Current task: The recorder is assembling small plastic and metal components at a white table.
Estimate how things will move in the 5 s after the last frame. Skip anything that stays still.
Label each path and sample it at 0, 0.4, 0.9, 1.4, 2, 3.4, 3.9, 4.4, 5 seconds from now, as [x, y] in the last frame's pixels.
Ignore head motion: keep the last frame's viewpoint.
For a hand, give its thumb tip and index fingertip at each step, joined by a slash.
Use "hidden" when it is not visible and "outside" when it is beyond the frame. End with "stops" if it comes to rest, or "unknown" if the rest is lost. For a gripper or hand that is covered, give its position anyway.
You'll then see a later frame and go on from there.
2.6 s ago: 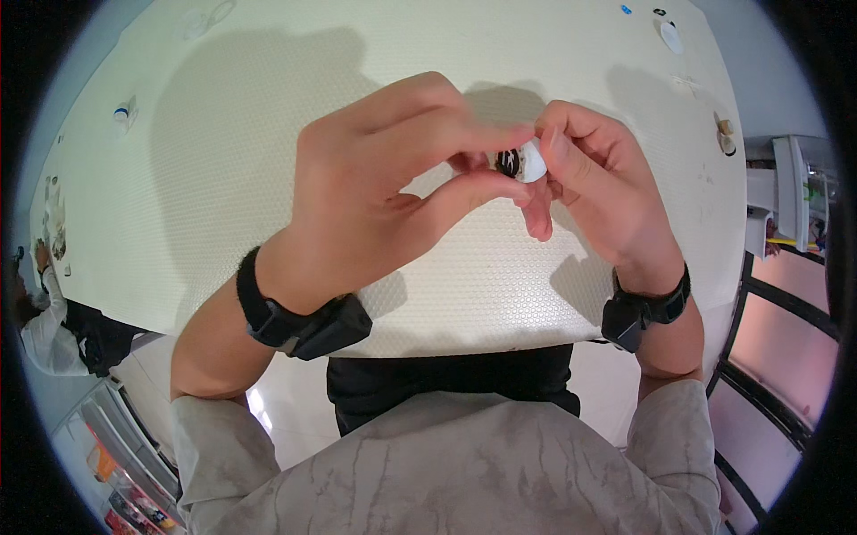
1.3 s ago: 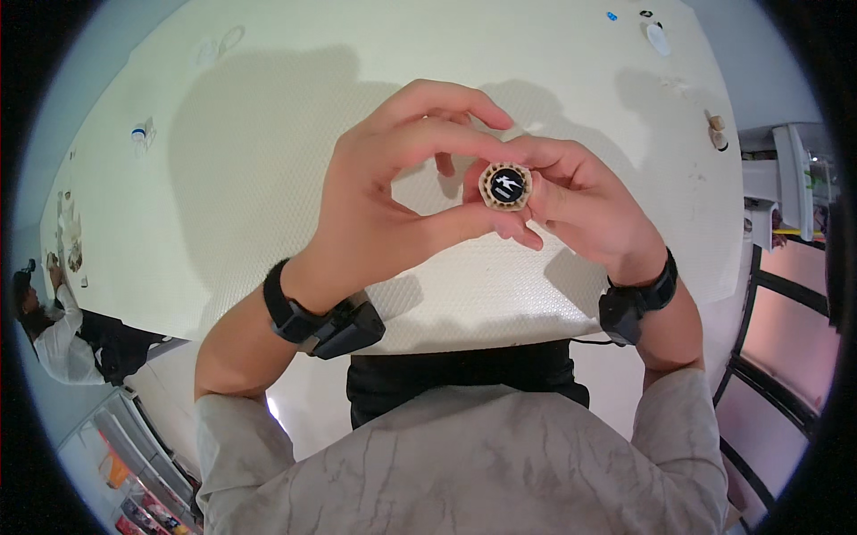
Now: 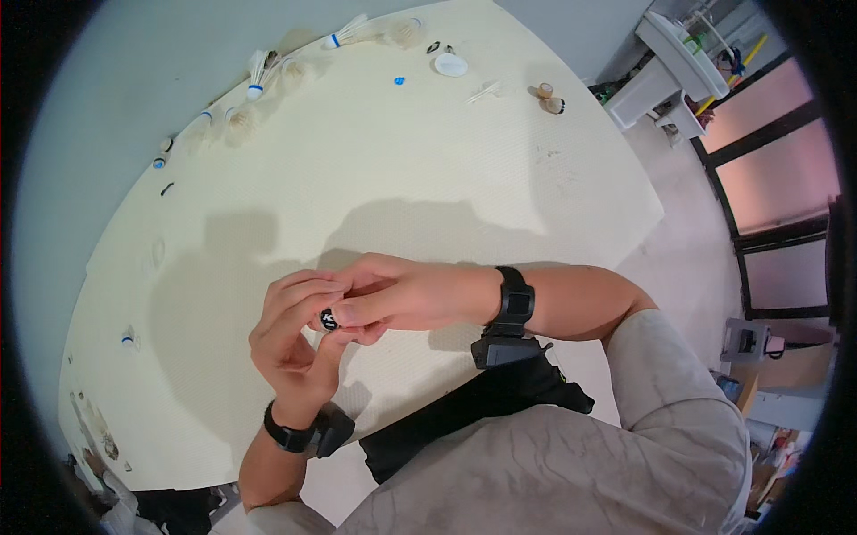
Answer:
cork shuttlecock head with black label: [329, 318] [319, 274] [337, 264] [358, 252] [321, 247] [309, 260] [308, 250] [300, 247] [304, 258]
left hand: [356, 320]/[339, 290] [327, 274]/[320, 246] [295, 250]/[309, 240] [322, 267]/[319, 237] [300, 245]/[303, 238] [284, 256]/[294, 246] [303, 266]/[289, 244] [300, 258]/[284, 233] [301, 274]/[285, 240]
right hand: [332, 306]/[344, 330] [321, 261]/[325, 286] [460, 95]/[455, 76] [371, 248]/[342, 228] [329, 241]/[306, 226] [316, 267]/[300, 240] [319, 248]/[299, 229] [317, 246]/[298, 222] [323, 259]/[302, 252]

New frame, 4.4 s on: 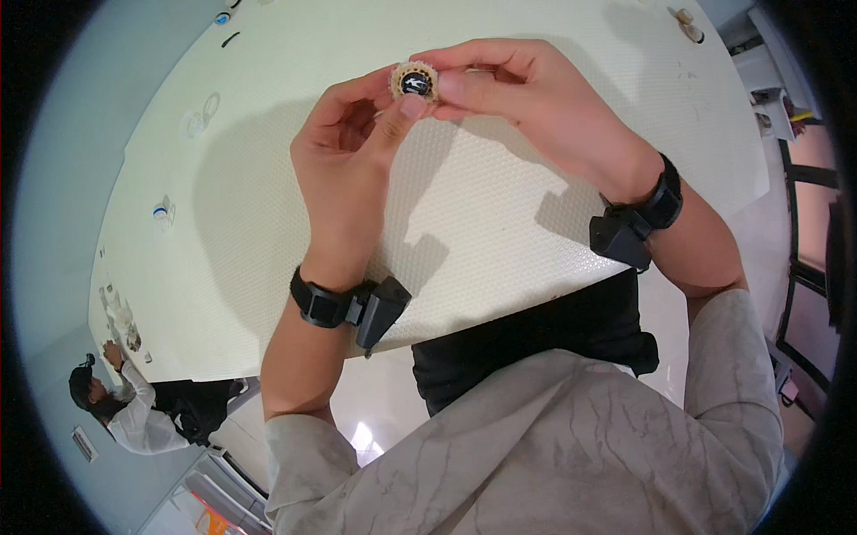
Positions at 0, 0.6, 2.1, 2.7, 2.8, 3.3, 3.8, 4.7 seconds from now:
cork shuttlecock head with black label: [415, 86] [424, 94] [473, 77] [476, 77] [476, 76] [445, 88] [445, 95] [467, 122]
left hand: [413, 97]/[395, 69] [416, 113]/[401, 71] [227, 110]/[307, 38] [305, 74]/[357, 29] [323, 75]/[367, 36] [459, 113]/[434, 70] [439, 117]/[433, 64] [446, 147]/[446, 105]
right hand: [444, 82]/[415, 59] [455, 94]/[422, 87] [488, 82]/[491, 73] [485, 77]/[490, 63] [482, 72]/[484, 57] [455, 110]/[458, 80] [464, 114]/[445, 61] [494, 135]/[476, 103]

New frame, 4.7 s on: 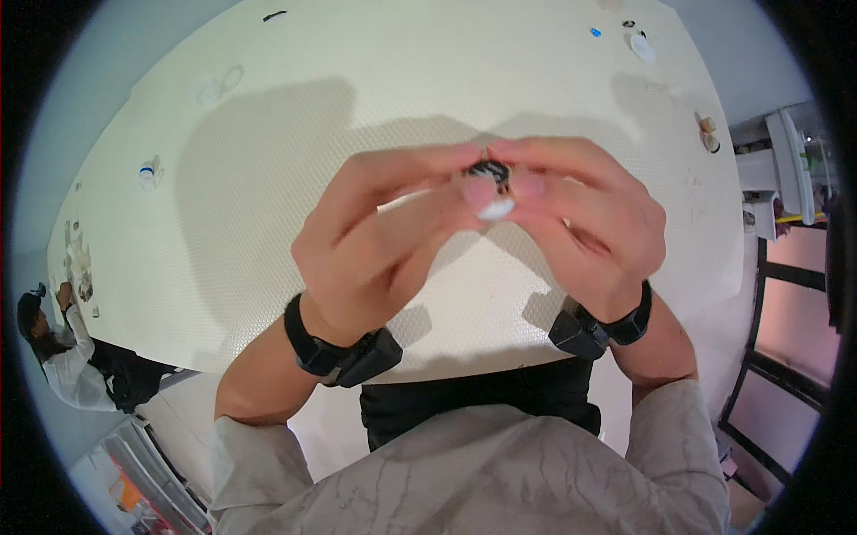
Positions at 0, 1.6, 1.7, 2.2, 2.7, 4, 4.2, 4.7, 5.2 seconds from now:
cork shuttlecock head with black label: [490, 187] [509, 234] [506, 229] [500, 230] [495, 250] [481, 233] [484, 229] [517, 122] [534, 132]
left hand: [459, 202]/[480, 168] [486, 244]/[486, 218] [485, 242]/[482, 214] [476, 239]/[468, 217] [463, 264]/[452, 265] [464, 252]/[476, 236] [470, 247]/[478, 233] [411, 157]/[412, 115] [410, 133]/[416, 123]
right hand: [508, 204]/[508, 174] [504, 254]/[516, 227] [502, 250]/[516, 217] [493, 250]/[523, 213] [484, 279]/[505, 238] [477, 250]/[488, 240] [481, 242]/[498, 240] [523, 120]/[525, 108] [541, 129]/[530, 113]

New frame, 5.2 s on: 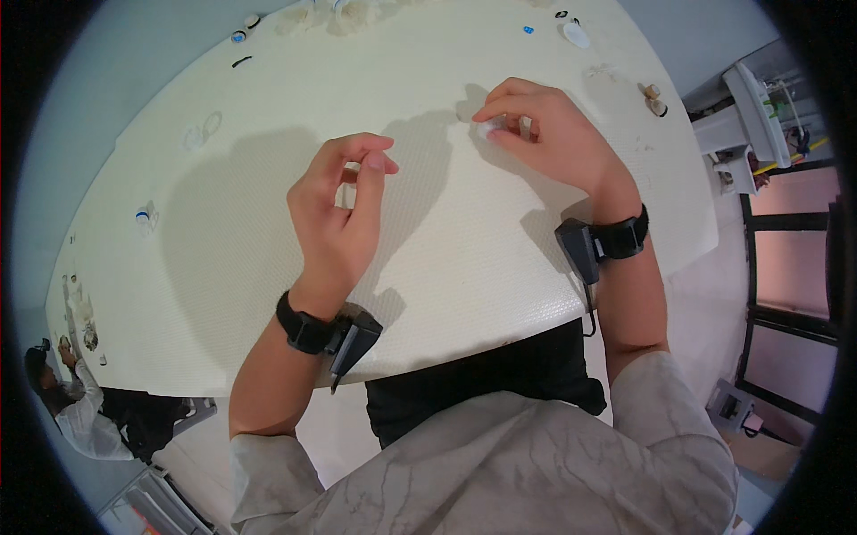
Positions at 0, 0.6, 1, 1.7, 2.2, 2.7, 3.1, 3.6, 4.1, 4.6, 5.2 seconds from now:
cork shuttlecock head with black label: [490, 130] [486, 150] [436, 137] [421, 158] [417, 159] [412, 127] [412, 127] [412, 127] [447, 142] [418, 165] [438, 69]
left hand: [378, 149]/[383, 140] [369, 149]/[376, 137] [417, 171]/[411, 142] [417, 174]/[401, 156] [419, 178]/[403, 155] [287, 121]/[271, 100] [248, 110]/[249, 103] [257, 112]/[259, 105] [326, 128]/[321, 113] [408, 185]/[400, 154] [220, 112]/[211, 104]
right hand: [497, 126]/[485, 114] [493, 116]/[512, 112] [452, 146]/[438, 128] [441, 165]/[413, 137] [437, 168]/[414, 141] [488, 87]/[491, 113] [574, 40]/[564, 90] [489, 117]/[483, 81] [455, 155]/[437, 119] [431, 177]/[413, 142] [571, 39]/[554, 84]

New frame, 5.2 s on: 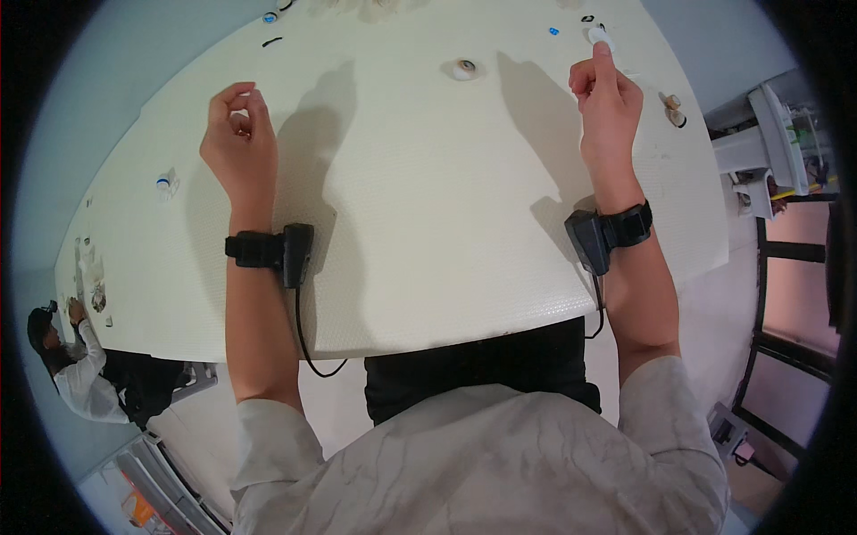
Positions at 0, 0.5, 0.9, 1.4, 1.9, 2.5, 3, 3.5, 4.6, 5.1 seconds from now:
cork shuttlecock head with black label: [465, 68] [465, 68] [465, 68] [465, 68] [465, 68] [465, 68] [465, 68] [465, 68] [465, 68] [517, 74]
white plastic shuttlecock frame: [228, 109] [228, 109] [222, 117] [217, 124] [220, 127] [358, 106] [435, 127] [451, 117] [426, 132] [348, 90]
left hand: [247, 89]/[239, 80] [251, 100]/[244, 91] [269, 111]/[238, 88] [237, 118]/[225, 110] [244, 114]/[238, 109] [375, 123]/[362, 82] [434, 156]/[437, 78] [450, 188]/[416, 82] [411, 131]/[436, 124] [334, 81]/[357, 75]
right hand: [595, 41]/[576, 84] [571, 44]/[558, 88] [551, 53]/[546, 96] [542, 58]/[542, 100] [537, 58]/[538, 100] [475, 106]/[453, 107] [464, 131]/[434, 119] [455, 142]/[451, 117] [432, 161]/[429, 122] [468, 90]/[458, 62]

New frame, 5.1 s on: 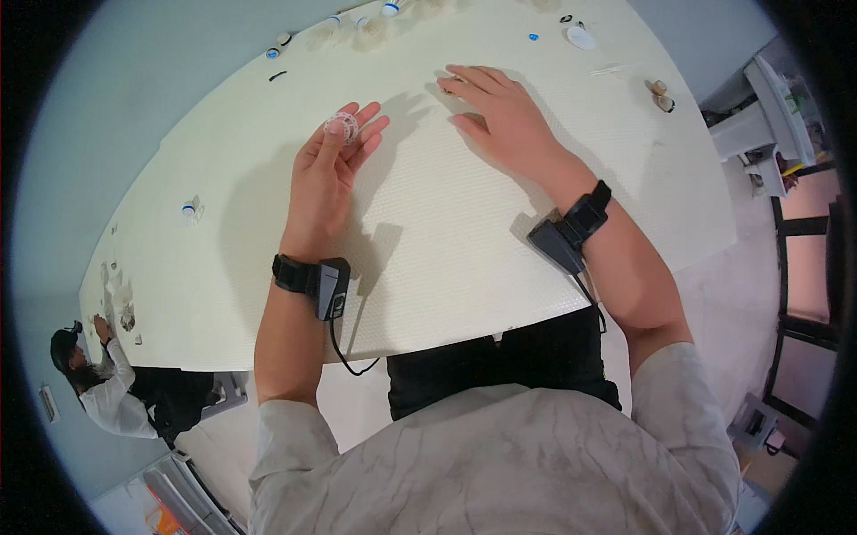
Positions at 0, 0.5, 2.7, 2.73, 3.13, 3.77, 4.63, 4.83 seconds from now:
cork shuttlecock head with black label: [508, 87] [553, 90] [557, 65] stops
white plastic shuttlecock frame: [341, 128] [341, 124] [342, 124] [340, 125] [342, 123] [341, 123] [396, 143] [400, 142]
left hand: [338, 113]/[359, 104] [331, 110]/[355, 99] [334, 115]/[352, 98] [333, 116]/[351, 99] [334, 119]/[352, 106] [333, 118]/[351, 108] [399, 145]/[412, 133] [397, 147]/[412, 136]
right hand: [462, 108]/[449, 83] [559, 97]/[552, 81] [406, 151]/[422, 175] [405, 155]/[422, 179] [406, 152]/[423, 178] [411, 152]/[426, 176] [411, 169]/[404, 147] [411, 159]/[407, 139]

